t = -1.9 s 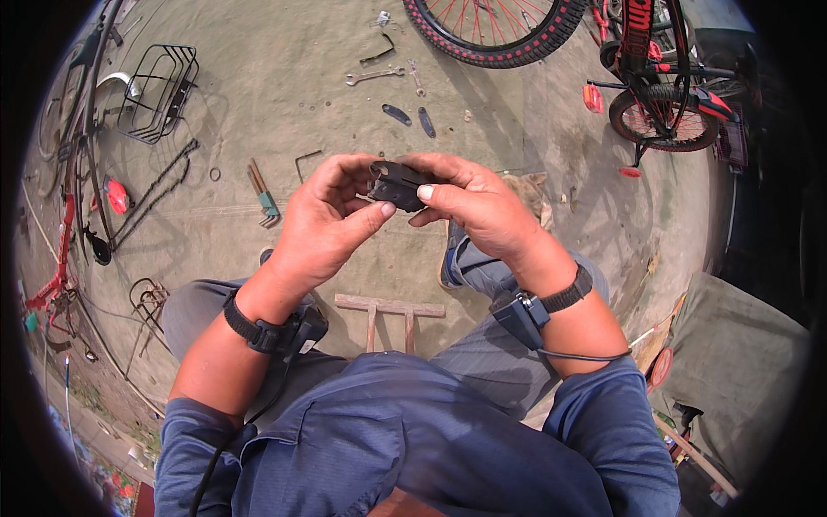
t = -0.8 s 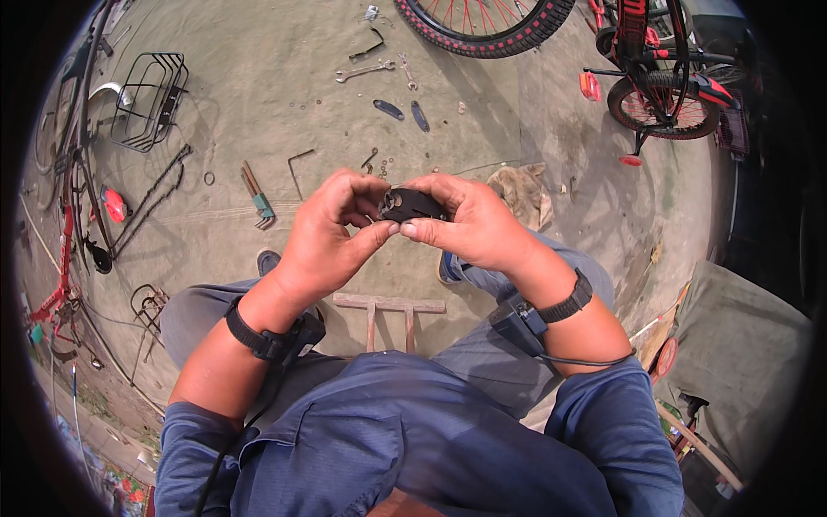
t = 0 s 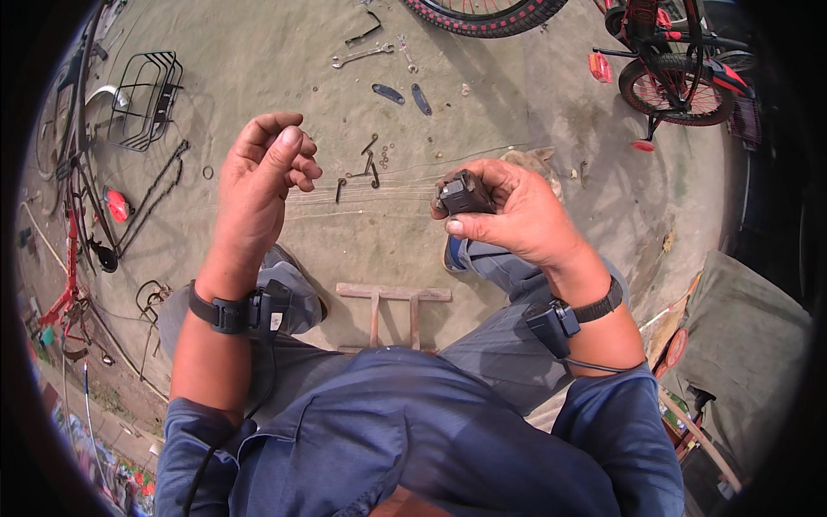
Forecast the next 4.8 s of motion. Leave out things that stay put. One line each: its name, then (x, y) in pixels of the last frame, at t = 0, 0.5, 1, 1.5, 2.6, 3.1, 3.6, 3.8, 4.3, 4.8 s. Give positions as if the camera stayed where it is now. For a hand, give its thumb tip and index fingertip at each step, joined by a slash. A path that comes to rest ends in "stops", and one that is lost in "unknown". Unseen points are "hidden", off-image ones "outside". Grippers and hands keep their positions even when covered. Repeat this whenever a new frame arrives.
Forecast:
black folding bike multi-tool: (465, 195) (485, 179) (493, 169) (493, 169) (495, 168) (501, 139) (478, 109) (466, 114) (411, 165) (374, 207)
L-shaped hex key: (287, 160) (287, 160) (287, 160) (287, 160) (287, 160) (297, 176) (299, 176) (321, 165) (296, 154) (320, 224)
short dark metal tool bit: hidden hidden hidden hidden hidden hidden hidden hidden (322, 125) (293, 159)
left hand: (293, 135)/(303, 121) (234, 113)/(246, 106) (207, 112)/(218, 100) (182, 112)/(193, 100) (275, 135)/(268, 135) (289, 153)/(291, 147) (294, 154)/(295, 150) (309, 146)/(308, 144) (308, 118)/(311, 112) (308, 173)/(317, 162)
right hand: (451, 230)/(445, 187) (467, 203)/(463, 173) (473, 192)/(473, 162) (473, 191)/(473, 162) (470, 185)/(476, 155) (465, 175)/(477, 135) (447, 140)/(455, 113) (440, 144)/(445, 113) (391, 193)/(387, 163) (361, 246)/(341, 200)

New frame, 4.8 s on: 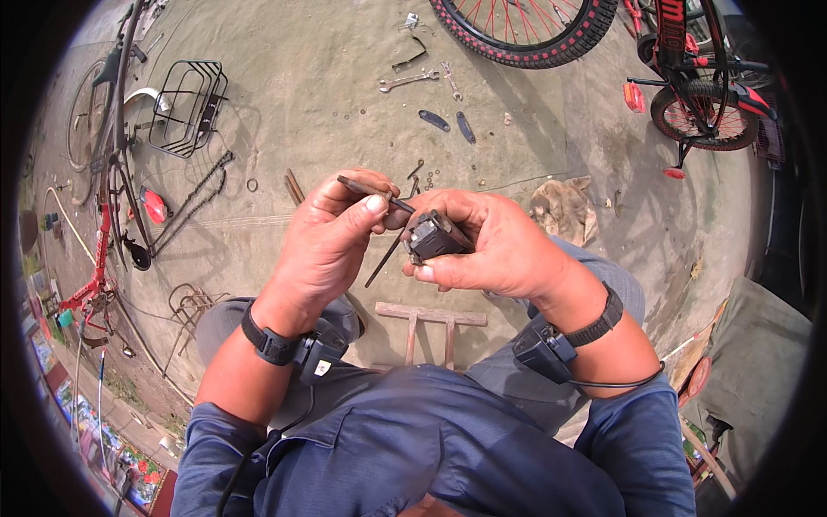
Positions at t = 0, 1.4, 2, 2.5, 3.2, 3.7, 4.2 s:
black folding bike multi-tool: (437, 238) (398, 189) (364, 191) (384, 175) (393, 167) (384, 161) (361, 127)
L-shaped hex key: (389, 252) (373, 227) (354, 213) (364, 199) stops
short dark metal tool bit: (360, 187) (249, 164) (228, 180) (244, 177) (247, 177) (248, 176) (267, 173)
left hand: (375, 202)/(382, 191) (251, 172)/(267, 150) (230, 182)/(242, 168) (246, 179)/(258, 168) (249, 181)/(261, 170) (250, 181)/(261, 170) (287, 171)/(294, 164)
right hand: (424, 274)/(405, 229) (384, 204)/(388, 196) (357, 203)/(365, 197) (391, 186)/(394, 173) (385, 176)/(389, 172) (377, 173)/(378, 166) (358, 120)/(347, 125)

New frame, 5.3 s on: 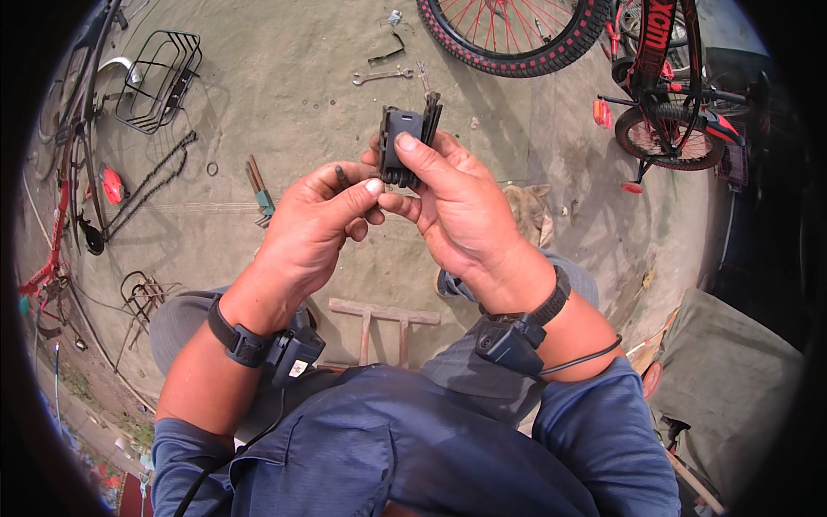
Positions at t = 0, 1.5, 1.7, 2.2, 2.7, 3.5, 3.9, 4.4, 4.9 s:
black folding bike multi-tool: (407, 143) (440, 264) (438, 263) (437, 258) (432, 261) (431, 255) stops
short dark metal tool bit: (342, 178) (382, 273) (381, 270) (376, 263) (379, 263) (380, 262) (378, 261) stops
left hand: (376, 180)/(383, 178) (410, 296)/(403, 289) (408, 293)/(400, 287) (410, 285)/(405, 276) (407, 285)/(403, 282) (404, 279)/(398, 283) (406, 282)/(401, 281) (403, 280)/(401, 274) (404, 280)/(400, 273)
right hand: (406, 136)/(392, 137) (433, 267)/(423, 255) (426, 259)/(420, 251) (428, 238)/(418, 240) (424, 237)/(412, 243) (428, 244)/(411, 233) (431, 240)/(412, 227) (430, 235)/(413, 219) (429, 238)/(408, 222)

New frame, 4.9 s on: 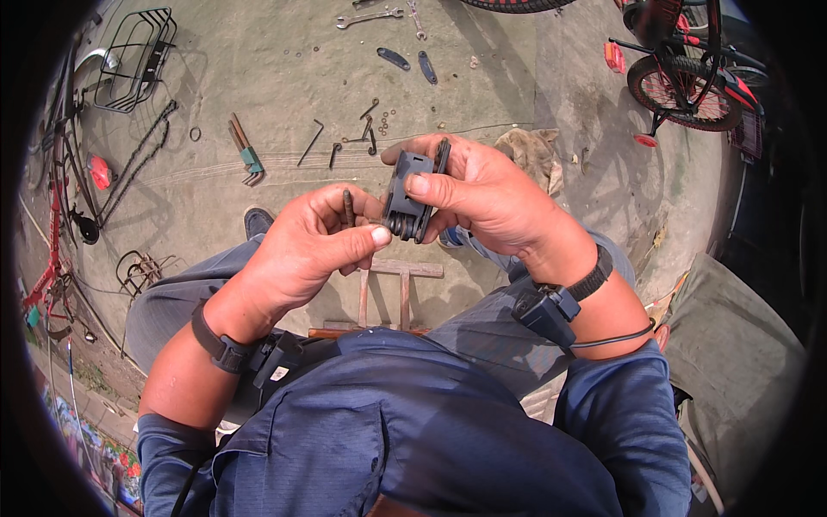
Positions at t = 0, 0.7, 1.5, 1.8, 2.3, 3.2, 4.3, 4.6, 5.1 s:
short dark metal tool bit: (348, 207) (347, 205) (348, 206) (348, 205) (342, 200) (338, 198) (334, 199) stops
flat notched metal wrench plate: (390, 191) (391, 188) (395, 189) (394, 193) (395, 183) (361, 176) (343, 186) stops
left hand: (385, 230)/(382, 223) (386, 228)/(378, 222) (388, 229)/(386, 215) (386, 226)/(386, 215) (376, 218)/(378, 209) (359, 222)/(373, 208) (350, 228)/(372, 211) (352, 227)/(370, 212) (347, 225)/(364, 213)
right hand: (410, 178)/(392, 162) (411, 164)/(393, 166) (414, 155)/(398, 160) (408, 163)/(397, 165) (411, 164)/(398, 159) (424, 159)/(398, 149) (442, 159)/(398, 147) (440, 153)/(399, 149) (432, 147)/(400, 151)

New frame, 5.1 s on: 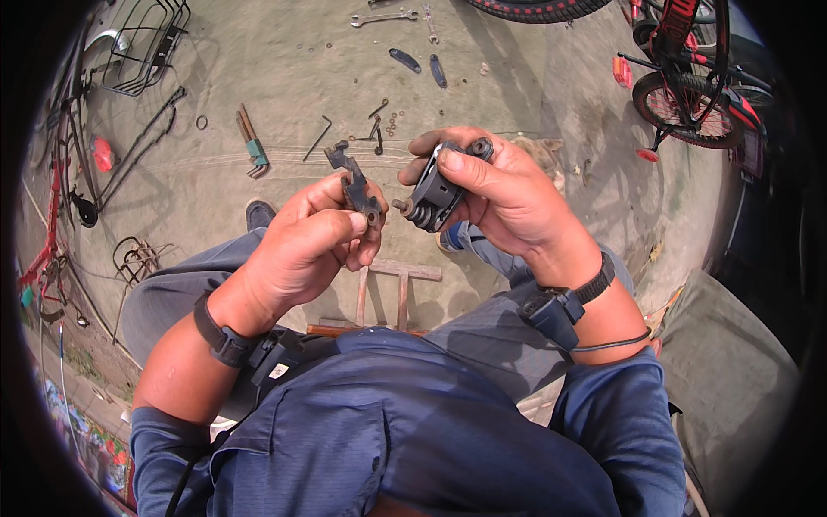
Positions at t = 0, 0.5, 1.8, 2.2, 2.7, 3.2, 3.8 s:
short dark metal tool bit: (346, 189) hidden hidden hidden hidden (368, 211) hidden
flat notched metal wrench plate: (354, 181) (351, 183) (352, 189) (352, 189) (353, 189) (379, 207) hidden
left hand: (359, 220)/(376, 210) (356, 221)/(371, 209) (357, 226)/(371, 218) (359, 225)/(373, 217) (360, 224)/(374, 216) (383, 239)/(391, 231) (400, 245)/(398, 241)
right hand: (450, 149)/(415, 151) (439, 149)/(417, 151) (434, 144)/(431, 165) (434, 145)/(429, 166) (431, 146)/(429, 165) (412, 189)/(403, 175) (397, 206)/(403, 190)

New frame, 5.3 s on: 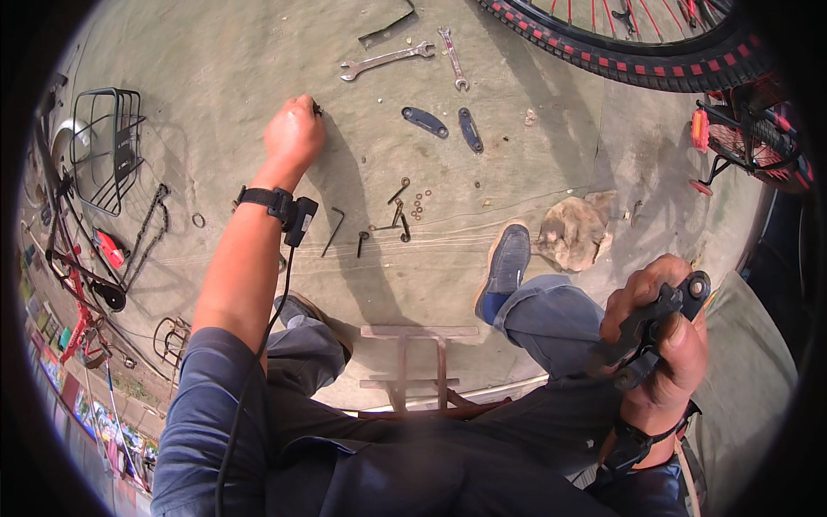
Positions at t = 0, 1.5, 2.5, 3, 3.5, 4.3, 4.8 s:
black folding bike multi-tool: (659, 323) (508, 444) (494, 441) (492, 448) (497, 466) (485, 468) (485, 455)
flat notched metal wrench plate: (633, 330) (457, 446) (447, 443) (439, 448) (440, 460) (451, 459) (456, 453)
left hand: (316, 116)/(307, 111) (431, 455)/(430, 438) (440, 459)/(435, 438) (431, 459)/(425, 441) (412, 469)/(424, 432) (421, 467)/(428, 437) (440, 467)/(440, 438)
right hand: (675, 329)/(639, 282) (496, 456)/(494, 420) (479, 455)/(476, 417) (470, 465)/(467, 425) (482, 485)/(469, 447) (512, 492)/(470, 442) (508, 480)/(457, 424)

